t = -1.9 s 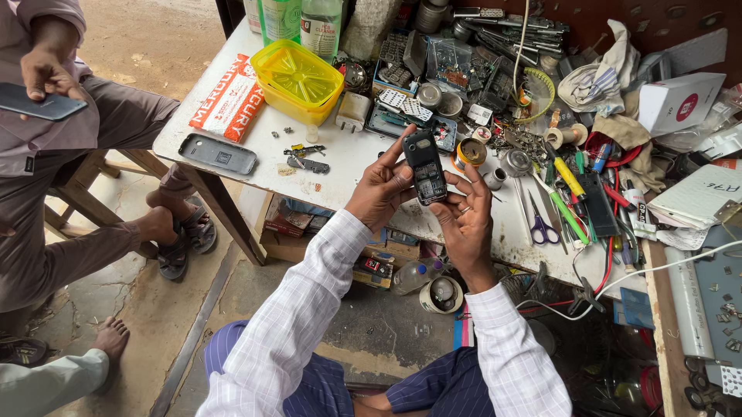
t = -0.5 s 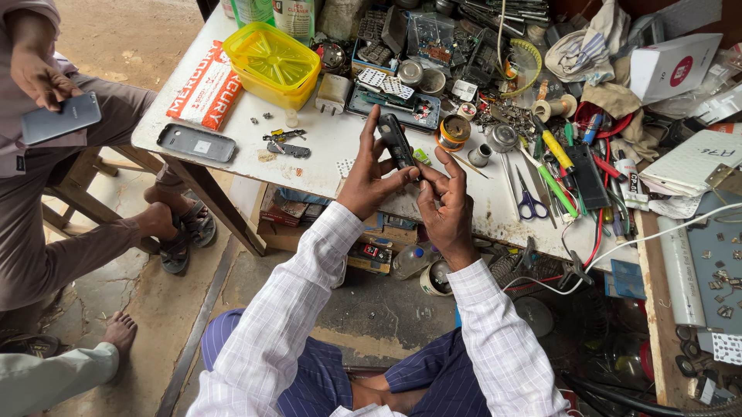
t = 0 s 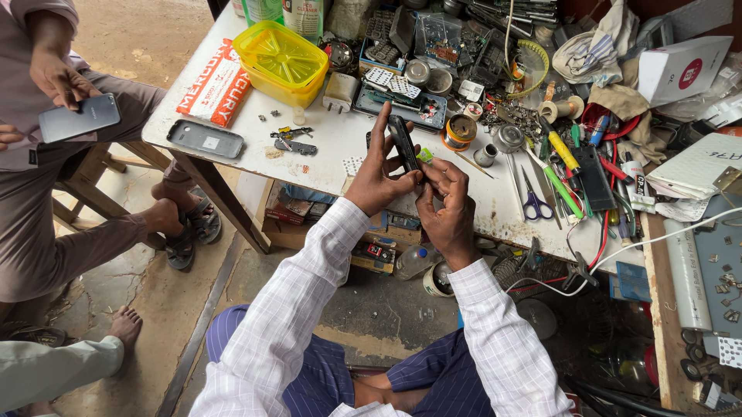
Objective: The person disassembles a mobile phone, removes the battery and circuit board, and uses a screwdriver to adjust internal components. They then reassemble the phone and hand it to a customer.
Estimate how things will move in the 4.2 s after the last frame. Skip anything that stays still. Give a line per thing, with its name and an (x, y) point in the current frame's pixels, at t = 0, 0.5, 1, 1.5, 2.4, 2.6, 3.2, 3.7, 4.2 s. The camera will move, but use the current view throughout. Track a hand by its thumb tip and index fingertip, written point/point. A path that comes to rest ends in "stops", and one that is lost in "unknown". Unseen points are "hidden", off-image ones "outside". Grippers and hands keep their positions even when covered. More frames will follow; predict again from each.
phone circuit board with screen: (405, 147) (416, 155) (420, 154) (416, 144) (429, 140) (434, 138) (428, 143) (418, 141) (416, 142)
black phone inner housing: (403, 145) (414, 156) (416, 156) (393, 144) (354, 147) stops
phone front housing with gold keypad: hidden hidden hidden (419, 147) (429, 140) (434, 138) (428, 143) (418, 141) (416, 142)
left hand: (419, 176)/(384, 102) (425, 185)/(396, 112) (422, 188)/(400, 114) (399, 175)/(395, 126) (352, 159)/(338, 115) (373, 149)/(364, 112) (419, 168)/(407, 118) (426, 173)/(403, 121) (425, 176)/(403, 121)
right hand: (424, 186)/(439, 159) (433, 151)/(450, 112) (436, 148)/(455, 109) (434, 175)/(438, 146) (449, 173)/(447, 151) (451, 174)/(446, 153) (452, 173)/(440, 159) (437, 176)/(431, 161) (433, 177)/(432, 162)

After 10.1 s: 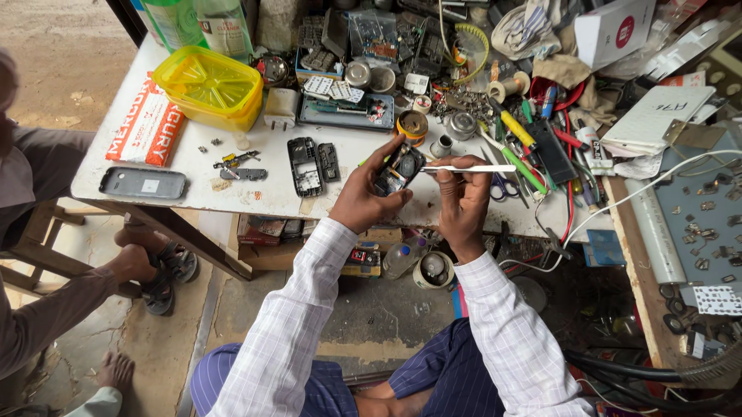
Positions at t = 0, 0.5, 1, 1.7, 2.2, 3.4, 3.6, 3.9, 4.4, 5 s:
phone circuit board with screen: (398, 169) (403, 168) (380, 154) (385, 144) (390, 155) (396, 161) (402, 160) (405, 159) stops
phone front housing with gold keypad: (398, 169) (401, 169) (381, 157) (385, 149) (391, 160) (397, 166) (402, 165) stops
metal tweezers: (471, 169) (466, 155) (456, 163) (437, 167) (432, 167) (450, 162) (455, 160) (457, 160) (456, 162) (447, 170)
left hand: (410, 196)/(402, 134) (413, 192)/(401, 132) (388, 159)/(372, 118) (381, 151)/(377, 124) (383, 157)/(380, 135) (392, 161)/(381, 138) (398, 159)/(385, 136) (400, 157)/(388, 136) (402, 160)/(391, 136) (400, 163)/(394, 138)
right hand: (442, 175)/(452, 165) (453, 163)/(459, 151) (441, 166)/(441, 159) (399, 184)/(403, 162) (398, 190)/(415, 160) (418, 184)/(418, 169) (428, 183)/(424, 173) (428, 182)/(425, 171) (423, 189)/(426, 168) (420, 190)/(431, 166)

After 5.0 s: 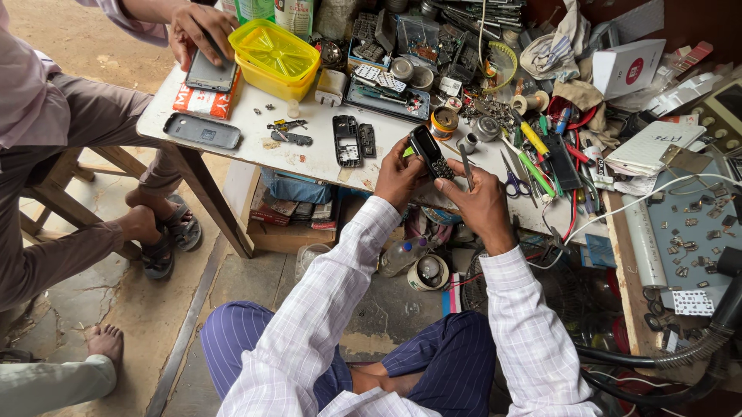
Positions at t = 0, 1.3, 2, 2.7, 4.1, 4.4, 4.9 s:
phone circuit board with screen: (430, 155) (434, 168) (434, 203) (296, 119) (384, 230) (388, 230) (392, 232)
phone front housing with gold keypad: (431, 155) (459, 176) stops
metal tweezers: (466, 168) (480, 168) hidden hidden (494, 182) stops
left hand: (422, 158)/(419, 135) (418, 165)/(432, 142) (420, 202)/(422, 163) (257, 137)/(261, 86) (365, 224)/(358, 187) (370, 223)/(364, 185) (375, 224)/(370, 188)
right hand: (439, 183)/(450, 164) (497, 186)/(500, 175) (440, 204)/(443, 170) (340, 75)/(311, 52) (401, 261)/(403, 254) (404, 260)/(408, 253) (406, 260)/(411, 252)

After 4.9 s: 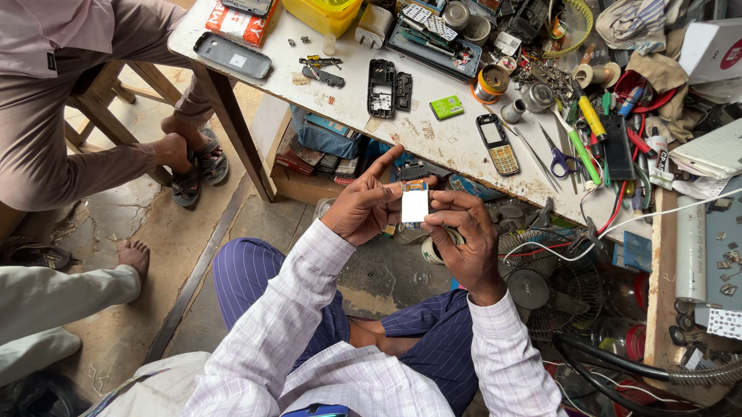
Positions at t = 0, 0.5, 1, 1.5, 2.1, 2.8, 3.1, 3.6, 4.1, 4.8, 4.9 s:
phone circuit board with screen: (414, 195) (417, 189) (418, 188) (424, 204) (429, 200) (431, 189) (413, 194) (399, 200) (394, 202) (383, 196) (380, 195)
green phone battery: (446, 107) (446, 107) (446, 107) (446, 107) (446, 107) (446, 107) (446, 107) (445, 109) (469, 97) (459, 142) (460, 143)
left hand: (397, 184)/(399, 146) (401, 184)/(401, 140) (405, 186)/(402, 139) (409, 205)/(423, 149) (406, 200)/(424, 164) (386, 190)/(400, 177) (385, 182)/(396, 188) (384, 190)/(394, 191) (375, 190)/(393, 191) (364, 188)/(389, 173) (364, 187)/(388, 170)
right hand: (423, 226)/(430, 218) (426, 226)/(431, 218) (428, 224)/(433, 215) (444, 202)/(451, 192) (445, 226)/(441, 215) (443, 188)/(436, 166) (422, 182)/(416, 166) (430, 120)/(450, 105) (485, 92)/(482, 96) (455, 158)/(462, 132) (455, 157)/(465, 132)

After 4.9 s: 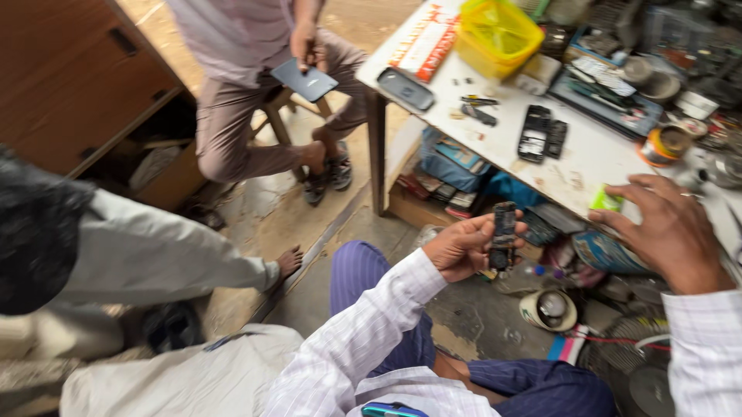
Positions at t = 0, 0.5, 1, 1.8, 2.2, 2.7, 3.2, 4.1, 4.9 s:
phone circuit board with screen: (502, 235) (487, 231) (497, 244) (515, 247) (514, 247) (512, 247) (504, 272) (556, 272) (550, 322)
green phone battery: (606, 202) (610, 196) (509, 249) (518, 257) (519, 257) (517, 253) (518, 270) (561, 284) hidden
left hand: (488, 223)/(515, 213) (473, 224)/(498, 209) (483, 237)/(507, 224) (498, 249)/(525, 239) (500, 250)/(525, 240) (497, 248)/(521, 237) (501, 259)/(492, 260) (546, 276)/(555, 249) (526, 299)/(545, 296)
right hand: (596, 215)/(614, 192) (592, 206)/(620, 179) (496, 268)/(514, 241) (506, 274)/(522, 257) (509, 275)/(523, 257) (513, 268)/(523, 254) (520, 274)/(536, 266) (532, 288)/(574, 264) (555, 314)/(529, 275)

